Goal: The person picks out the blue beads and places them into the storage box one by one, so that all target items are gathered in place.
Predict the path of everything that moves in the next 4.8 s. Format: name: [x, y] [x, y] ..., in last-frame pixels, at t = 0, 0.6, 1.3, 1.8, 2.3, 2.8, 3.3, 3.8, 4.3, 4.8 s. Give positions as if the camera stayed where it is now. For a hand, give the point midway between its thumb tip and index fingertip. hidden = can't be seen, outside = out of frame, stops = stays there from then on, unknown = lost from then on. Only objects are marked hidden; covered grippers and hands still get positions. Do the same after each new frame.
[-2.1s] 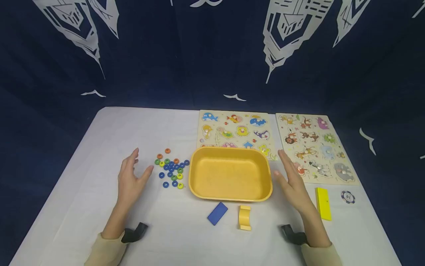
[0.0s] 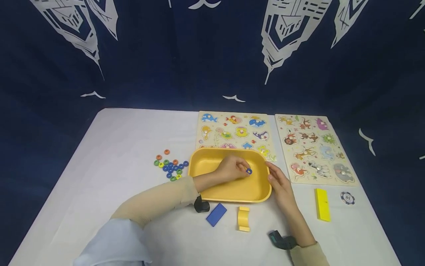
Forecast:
blue bead: [165, 185] [165, 185] [165, 185] [164, 186] [177, 173] [237, 167] [238, 173] stops
left hand: [254, 172] [251, 172] [167, 172] [171, 185] [184, 175] [242, 168] [244, 174] [243, 171] [192, 167] [169, 175]

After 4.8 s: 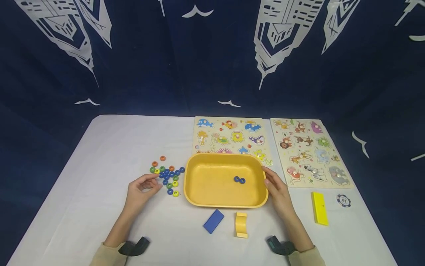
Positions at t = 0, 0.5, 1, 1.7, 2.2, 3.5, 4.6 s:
blue bead: [170, 191] [170, 191] [172, 185] [230, 176] [232, 179] [236, 180] [236, 180]
blue bead: [165, 182] [165, 182] [165, 182] [165, 182] [165, 182] [165, 182] [191, 168]
left hand: [165, 181] [175, 192] [179, 186] [235, 178] [237, 179] [167, 179] [196, 170]

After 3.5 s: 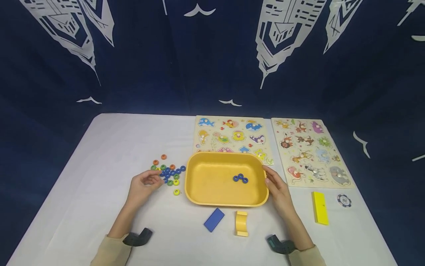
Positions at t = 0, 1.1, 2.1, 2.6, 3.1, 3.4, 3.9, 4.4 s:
blue bead: [165, 180] [192, 167] [232, 178] stops
blue bead: [162, 174] [162, 174] [162, 174] [162, 174] [162, 174] [162, 174] [162, 174] [192, 166]
left hand: [168, 177] [197, 169] [235, 178] [221, 176] [168, 170] [166, 173] [167, 173] [198, 167]

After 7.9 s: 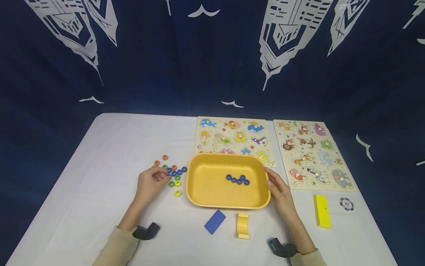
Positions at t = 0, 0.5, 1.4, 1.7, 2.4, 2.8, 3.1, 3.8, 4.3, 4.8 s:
blue bead: [169, 174] [168, 172] [228, 180] stops
blue bead: [169, 170] [169, 170] [169, 170] [169, 170] [169, 170] [169, 170] [169, 170] [170, 166] [211, 164] [225, 174]
left hand: [174, 175] [174, 174] [231, 181] [234, 180] [177, 169] [174, 172] [174, 171] [177, 167] [216, 166] [231, 174]

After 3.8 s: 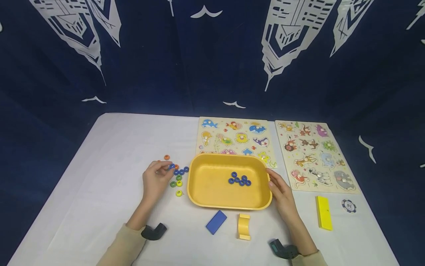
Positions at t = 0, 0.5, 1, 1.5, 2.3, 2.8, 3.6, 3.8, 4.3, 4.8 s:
blue bead: [172, 166] [212, 164] [227, 174] [231, 176] stops
blue bead: [177, 173] [177, 173] [177, 173] [177, 173] [177, 173] [177, 172] [190, 166] [210, 166] [228, 178] [229, 180]
left hand: [178, 167] [218, 166] [232, 174] [233, 174] [178, 169] [179, 172] [194, 168] [214, 169] [231, 179] [232, 178]

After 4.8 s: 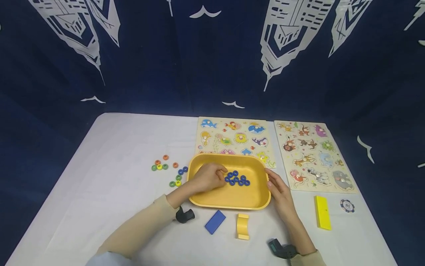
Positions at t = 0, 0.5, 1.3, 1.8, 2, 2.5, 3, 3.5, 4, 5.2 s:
blue bead: [181, 172] [180, 172] [180, 171] [180, 169] [181, 162] [218, 170] [224, 175] stops
left hand: [231, 178] [190, 162] [187, 170] [186, 170] [188, 164] [224, 170] [230, 177] [227, 176] [186, 159] [191, 167]

